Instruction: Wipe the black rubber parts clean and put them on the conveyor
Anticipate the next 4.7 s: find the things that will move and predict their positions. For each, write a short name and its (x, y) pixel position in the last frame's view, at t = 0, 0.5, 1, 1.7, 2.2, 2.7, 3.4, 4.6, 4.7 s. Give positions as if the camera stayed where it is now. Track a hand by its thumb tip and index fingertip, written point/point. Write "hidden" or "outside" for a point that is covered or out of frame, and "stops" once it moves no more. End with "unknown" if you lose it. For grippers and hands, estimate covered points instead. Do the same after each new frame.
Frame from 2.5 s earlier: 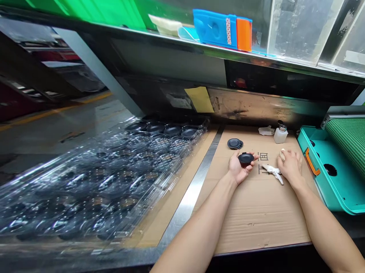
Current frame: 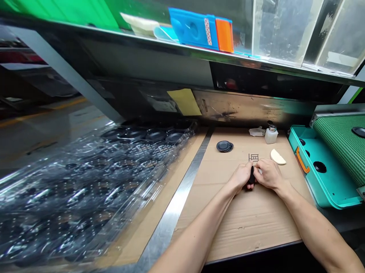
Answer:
black round rubber part: (252, 176) (251, 172) (251, 175) (242, 163) (248, 165) (251, 170) (253, 174) (241, 162) (241, 162)
left hand: (254, 159)/(257, 174) (253, 158)/(256, 173) (252, 160)/(257, 174) (241, 157)/(253, 160) (244, 154)/(255, 161) (250, 156)/(256, 168) (251, 158)/(258, 170) (238, 157)/(250, 157) (238, 157)/(250, 157)
right hand: (256, 166)/(257, 170) (255, 165)/(256, 170) (255, 165)/(255, 170) (262, 157)/(262, 160) (256, 160)/(253, 160) (254, 163)/(254, 165) (255, 165)/(254, 168) (258, 162)/(257, 164) (258, 163)/(257, 165)

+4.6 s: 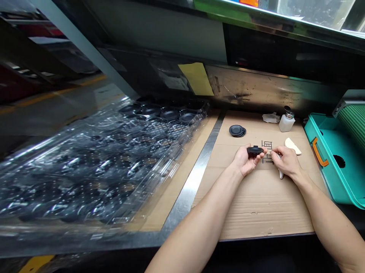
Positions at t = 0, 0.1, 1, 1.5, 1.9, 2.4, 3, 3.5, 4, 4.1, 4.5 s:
black round rubber part: (255, 150) (255, 150) (257, 146) (262, 146) (259, 148) (263, 144) (263, 151) (261, 147) (260, 148) (263, 148) (266, 150)
cream half-round sponge: (293, 146) (293, 146) (285, 141) (262, 151) (276, 143) (268, 153) (273, 146) (272, 145) (271, 150) (272, 150) (277, 154)
left hand: (252, 145)/(264, 146) (252, 145)/(264, 146) (250, 138)/(259, 139) (255, 142)/(263, 140) (254, 142)/(260, 140) (257, 142)/(263, 139) (259, 142)/(267, 139) (257, 141)/(263, 137) (257, 141)/(263, 137) (260, 142)/(266, 138) (263, 143)/(268, 140)
right hand: (273, 152)/(271, 154) (272, 153)/(270, 155) (282, 145)/(282, 140) (263, 156)/(261, 149) (271, 152)/(269, 147) (265, 160)/(263, 148) (268, 153)/(271, 141) (265, 154)/(269, 144) (271, 153)/(270, 144) (269, 152)/(269, 146) (273, 154)/(271, 152)

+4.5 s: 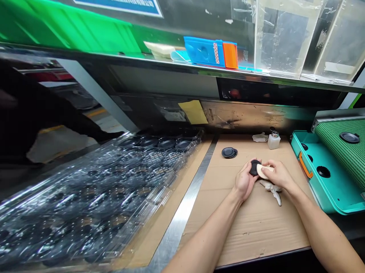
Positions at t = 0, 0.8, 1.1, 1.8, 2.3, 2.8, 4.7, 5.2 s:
black round rubber part: (254, 168) (251, 166) (249, 163) (250, 166) (251, 166) (247, 174) hidden hidden
cream half-round sponge: (264, 171) (272, 161) (272, 161) (272, 160) (272, 160) (272, 161) (278, 163) (278, 163)
left hand: (251, 162)/(256, 159) (248, 159)/(251, 158) (257, 168)/(246, 152) (259, 173)/(242, 166) (259, 174)/(244, 162) (248, 166)/(247, 159) unknown
right hand: (261, 170)/(260, 169) (273, 160)/(273, 157) (274, 160)/(275, 159) (274, 160)/(274, 159) (274, 160)/(274, 159) (274, 161)/(274, 160) outside unknown

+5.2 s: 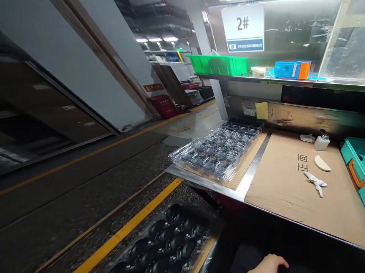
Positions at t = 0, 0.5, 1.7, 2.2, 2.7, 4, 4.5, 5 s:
black round rubber part: hidden (268, 227) (266, 231) (267, 235) (275, 206) (283, 171) (273, 169) (276, 170)
black round rubber part: hidden hidden hidden hidden (277, 209) (287, 178) stops

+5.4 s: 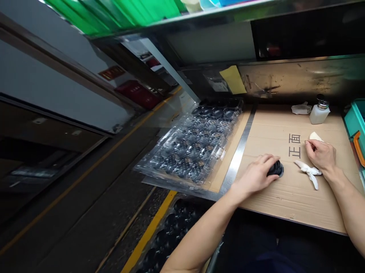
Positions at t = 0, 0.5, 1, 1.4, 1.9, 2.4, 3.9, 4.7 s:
black round rubber part: (274, 168) (251, 135) (236, 114) (237, 112) (229, 109) (232, 127) hidden hidden
left hand: (281, 178)/(283, 159) (237, 117)/(239, 114) (241, 120)/(233, 114) (241, 119)/(235, 113) (224, 103)/(235, 104) (223, 121)/(237, 118) (226, 116)/(223, 106) (227, 116)/(221, 107)

